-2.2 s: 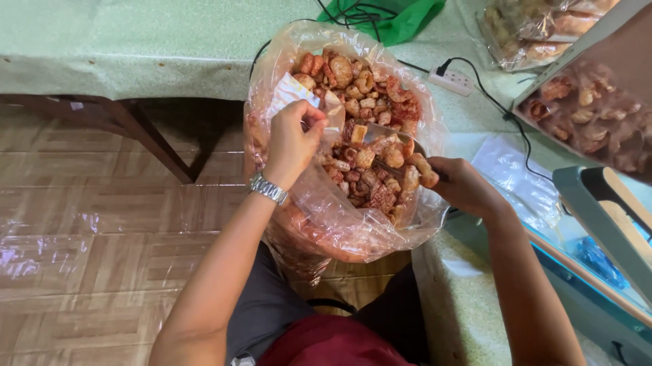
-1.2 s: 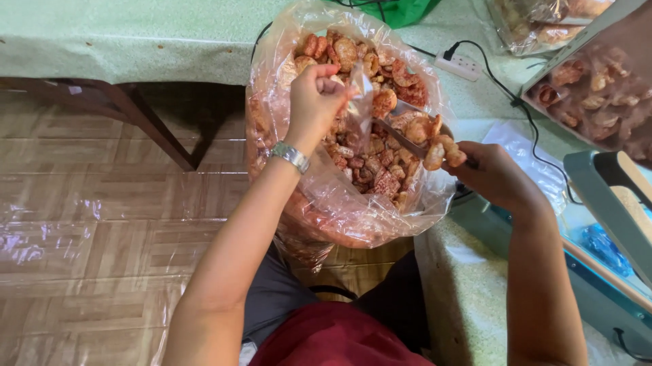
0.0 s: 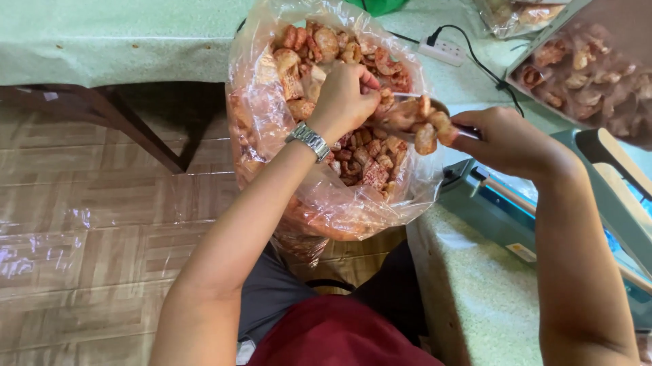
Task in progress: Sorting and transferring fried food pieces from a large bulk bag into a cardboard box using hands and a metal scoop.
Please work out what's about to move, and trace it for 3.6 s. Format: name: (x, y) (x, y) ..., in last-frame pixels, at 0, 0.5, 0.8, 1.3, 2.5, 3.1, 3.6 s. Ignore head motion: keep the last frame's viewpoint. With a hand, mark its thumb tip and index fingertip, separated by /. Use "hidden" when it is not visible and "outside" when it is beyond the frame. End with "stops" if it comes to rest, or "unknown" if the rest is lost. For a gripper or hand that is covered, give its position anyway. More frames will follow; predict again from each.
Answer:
metal scoop: (413, 117) (419, 100) (416, 95) (444, 95) (359, 156) stops
small clear plastic bag: (372, 107) (371, 119) (374, 109) (359, 89) (379, 95) (401, 121) (384, 110)
left hand: (377, 96)/(378, 97) (371, 100)/(367, 103) (379, 97)/(371, 93) (356, 68)/(356, 53) (370, 150)/(406, 121) (405, 160)/(400, 110) (384, 152)/(365, 100)
right hand: (448, 139)/(459, 146) (452, 109)/(448, 101) (462, 97)/(460, 99) (497, 103)/(495, 109) (404, 33)/(408, 39) (460, 110)/(435, 88) (432, 93)/(422, 82)

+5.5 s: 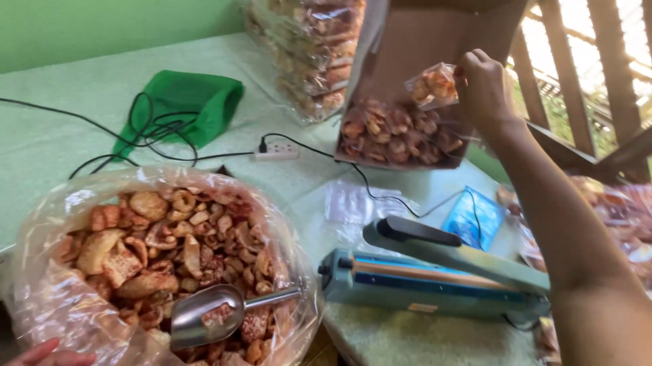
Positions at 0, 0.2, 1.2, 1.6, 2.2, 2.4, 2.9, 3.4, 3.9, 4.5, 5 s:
metal scoop: (216, 314) (216, 314) (216, 314) (216, 314) (210, 303) (211, 285) (240, 282) (214, 302) (215, 306) (203, 293) (227, 263)
small clear plastic bag: (433, 86) (407, 117) hidden hidden hidden hidden hidden hidden hidden hidden hidden
small clear plastic bag: hidden hidden (345, 196) (317, 182) outside outside outside outside outside outside (66, 329)
right hand: (458, 77)/(460, 80) (434, 109)/(423, 107) outside outside (261, 306)/(257, 291) (263, 270)/(254, 271) (275, 250)/(255, 256) (252, 274)/(234, 278) (247, 288)/(240, 294) (246, 286)/(243, 286) (283, 262)/(279, 261)

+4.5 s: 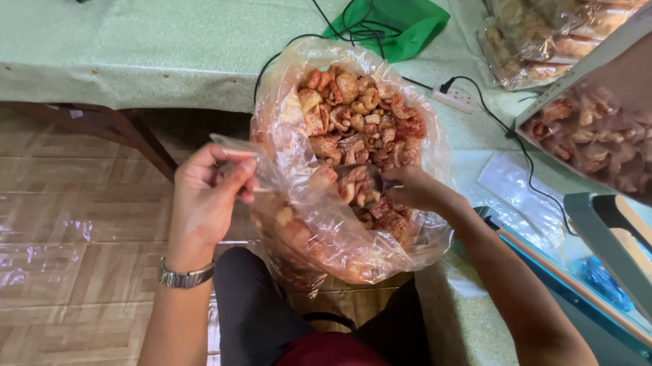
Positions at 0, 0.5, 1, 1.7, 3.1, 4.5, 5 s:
metal scoop: (359, 183) (395, 170) (427, 173) (442, 167) (377, 221) stops
small clear plastic bag: (250, 165) (336, 140) (355, 140) (390, 166) (413, 153) (391, 167) (407, 186)
left hand: (255, 166)/(250, 158) (340, 148)/(345, 146) (380, 160)/(381, 159) (399, 153)/(391, 155) (401, 201)/(428, 193) (396, 209)/(392, 170) (408, 229)/(413, 163)
right hand: (391, 199)/(386, 197) (436, 196)/(432, 193) (466, 197)/(460, 184) (491, 164)/(499, 173) (444, 95)/(456, 103) (441, 160)/(420, 150) (436, 187)/(403, 173)

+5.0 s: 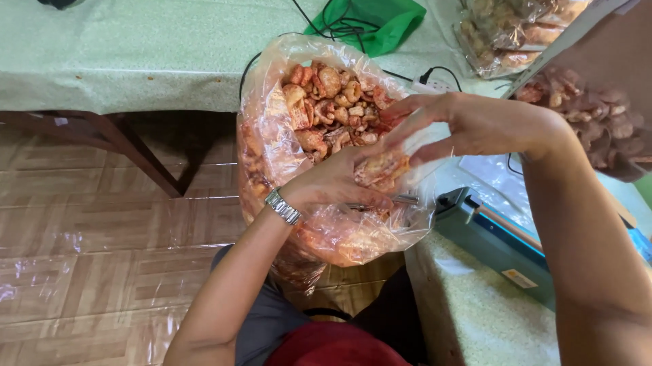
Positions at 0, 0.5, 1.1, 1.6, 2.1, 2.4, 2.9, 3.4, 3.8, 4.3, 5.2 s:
small clear plastic bag: (387, 165) (362, 150) (309, 134) (342, 120) (377, 126) (372, 144) (378, 144) (385, 145) (405, 137) outside (588, 86)
reddish fried pork rind piece: hidden hidden (380, 124) (396, 118) (406, 118) (380, 147) (384, 146) (391, 141) (412, 126) outside hidden
left hand: (391, 205)/(394, 146) (359, 197)/(363, 154) (322, 184)/(300, 121) (350, 172)/(331, 110) (371, 167)/(360, 111) (382, 181)/(376, 126) (390, 176)/(385, 129) (389, 180)/(396, 140) (401, 191)/(400, 136) (307, 195)/(312, 158) (466, 155)/(472, 139)
right hand: (413, 163)/(382, 152) (407, 118)/(398, 106) (367, 141)/(387, 141) (415, 112)/(412, 116) (431, 112)/(416, 110) (400, 142)/(384, 139) (403, 127)/(398, 127) (409, 123)/(403, 120) (438, 110)/(435, 108) outside (590, 161)/(581, 124)

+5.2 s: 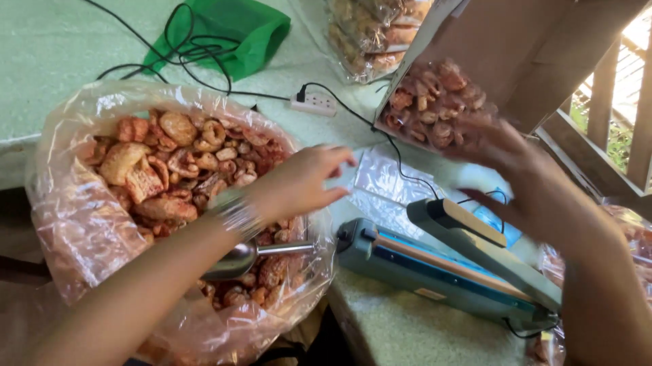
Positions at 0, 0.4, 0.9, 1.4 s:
metal scoop: (234, 259) (234, 259) (234, 259) (206, 296)
small clear plastic bag: (392, 178) (392, 178) (383, 176) (273, 134)
left hand: (347, 194)/(351, 173) (367, 171)/(356, 166) (364, 160)/(357, 164) (254, 107)/(239, 109)
right hand: (456, 193)/(439, 154) outside outside (298, 266)/(291, 258)

